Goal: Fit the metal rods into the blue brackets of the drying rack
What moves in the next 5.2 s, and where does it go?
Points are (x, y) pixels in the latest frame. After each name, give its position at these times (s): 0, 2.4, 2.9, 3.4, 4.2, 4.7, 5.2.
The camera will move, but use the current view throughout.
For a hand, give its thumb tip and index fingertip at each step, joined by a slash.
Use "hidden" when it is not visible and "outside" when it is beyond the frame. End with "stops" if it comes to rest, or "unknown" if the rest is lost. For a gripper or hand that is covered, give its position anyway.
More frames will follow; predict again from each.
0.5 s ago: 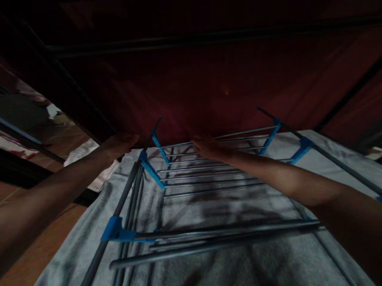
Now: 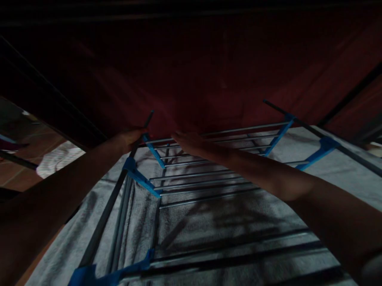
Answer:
drying rack frame with blue brackets: hidden (225, 210) (230, 216) (235, 224) stops
thin metal rod: (218, 132) (211, 131) (208, 130) (219, 133) stops
right hand: (181, 142)/(172, 140) (186, 136)/(185, 135) (192, 137)/(184, 126) (216, 170)/(205, 156) outside outside (261, 207)/(245, 203)

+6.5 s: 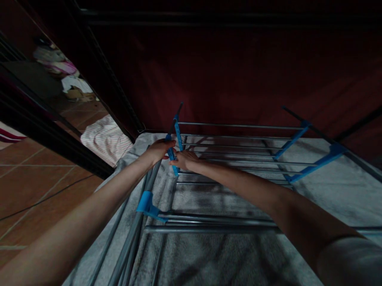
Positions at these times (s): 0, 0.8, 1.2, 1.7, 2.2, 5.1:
right hand: (167, 163)/(175, 160) (171, 163)/(175, 162) (177, 160)/(178, 161) (176, 160)/(176, 162) (176, 159)/(177, 163) (251, 261)/(242, 244)

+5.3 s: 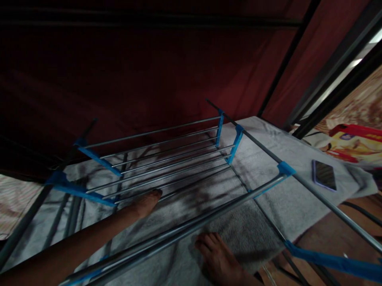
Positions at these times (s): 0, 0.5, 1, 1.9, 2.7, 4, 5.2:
drying rack frame with blue brackets: (185, 203) (185, 203) (185, 203) (184, 196) (184, 197) (190, 191) (194, 190)
thin metal rod: (167, 195) (149, 188) (120, 180) (135, 173) (138, 172) (166, 156) (163, 159)
left hand: (152, 203)/(163, 195) (155, 191)/(158, 191) (122, 186)/(128, 178) (137, 175)/(141, 170) (138, 176)/(143, 171) (57, 175)/(63, 179) (78, 186)/(72, 179)
right hand: (202, 258)/(194, 247) (205, 255)/(193, 250) (228, 272)/(209, 257) (235, 131)/(238, 132) (237, 131)/(237, 132) (163, 163)/(152, 163) (105, 184)/(91, 183)

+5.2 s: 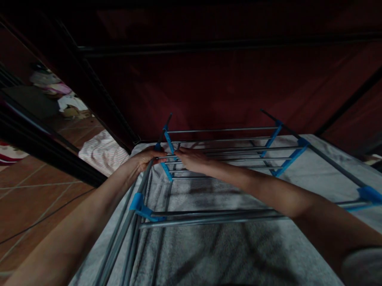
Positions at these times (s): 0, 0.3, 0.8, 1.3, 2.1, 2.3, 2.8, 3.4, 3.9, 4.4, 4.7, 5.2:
left hand: (169, 155)/(166, 149) (167, 144)/(167, 147) (164, 141)/(167, 147) stops
right hand: (183, 159)/(173, 156) (164, 159)/(161, 156) (159, 157)/(162, 156) (160, 155)/(162, 155) (159, 155)/(162, 156) (160, 157)/(162, 154) (190, 172)/(189, 170) (184, 167)/(185, 167) (184, 165)/(183, 165) stops

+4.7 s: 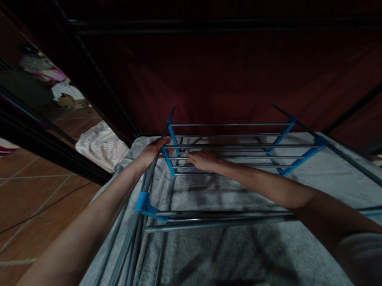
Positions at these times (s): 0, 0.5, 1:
right hand: (188, 161)/(187, 161) (187, 160)/(188, 162) (194, 162)/(195, 158)

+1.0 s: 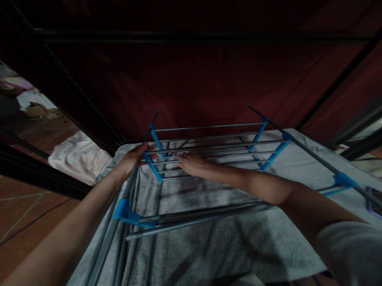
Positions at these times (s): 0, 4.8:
drying rack frame with blue brackets: (218, 189) (214, 181)
left hand: (148, 143)/(153, 148) (221, 174)/(224, 172)
right hand: (179, 165)/(180, 162) (268, 174)/(263, 167)

